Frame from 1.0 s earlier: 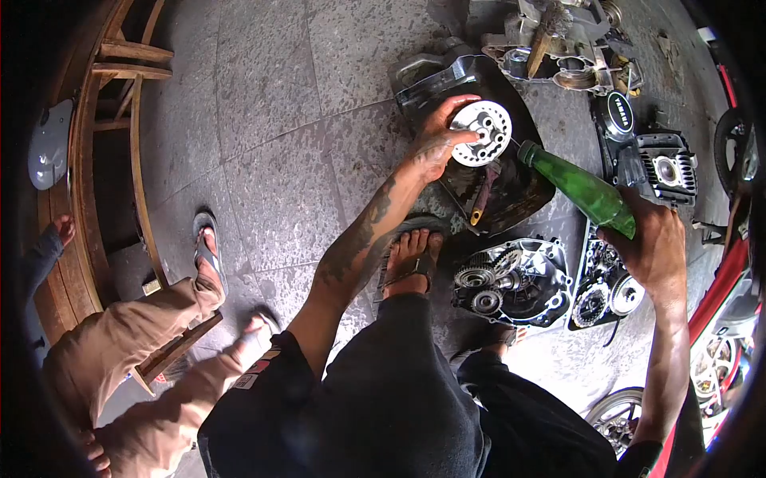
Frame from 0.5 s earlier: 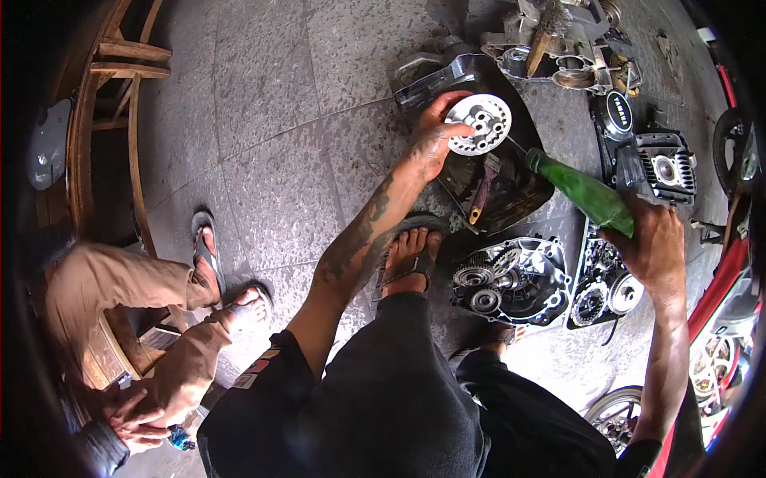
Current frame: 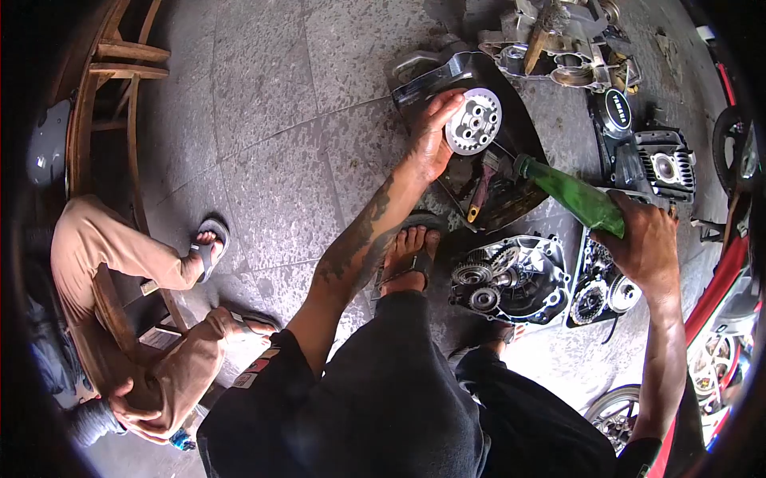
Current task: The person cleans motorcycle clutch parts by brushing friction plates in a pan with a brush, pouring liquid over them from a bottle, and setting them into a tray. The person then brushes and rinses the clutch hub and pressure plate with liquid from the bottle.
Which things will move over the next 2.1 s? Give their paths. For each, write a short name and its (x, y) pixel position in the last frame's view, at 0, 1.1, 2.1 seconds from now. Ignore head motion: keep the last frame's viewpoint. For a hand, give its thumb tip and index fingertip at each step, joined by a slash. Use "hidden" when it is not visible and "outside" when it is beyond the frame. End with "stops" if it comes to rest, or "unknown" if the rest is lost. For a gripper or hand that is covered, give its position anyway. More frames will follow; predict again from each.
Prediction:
round silver clutch pressure plate: (473, 122) (484, 116) (490, 133)
green plastic bottle: (574, 197) (567, 199) (618, 209)
left hand: (461, 102)/(464, 92) (464, 109)/(467, 94) (490, 176)/(513, 156)
right hand: (602, 232)/(612, 193) (598, 237)/(609, 200) (648, 248)/(657, 211)

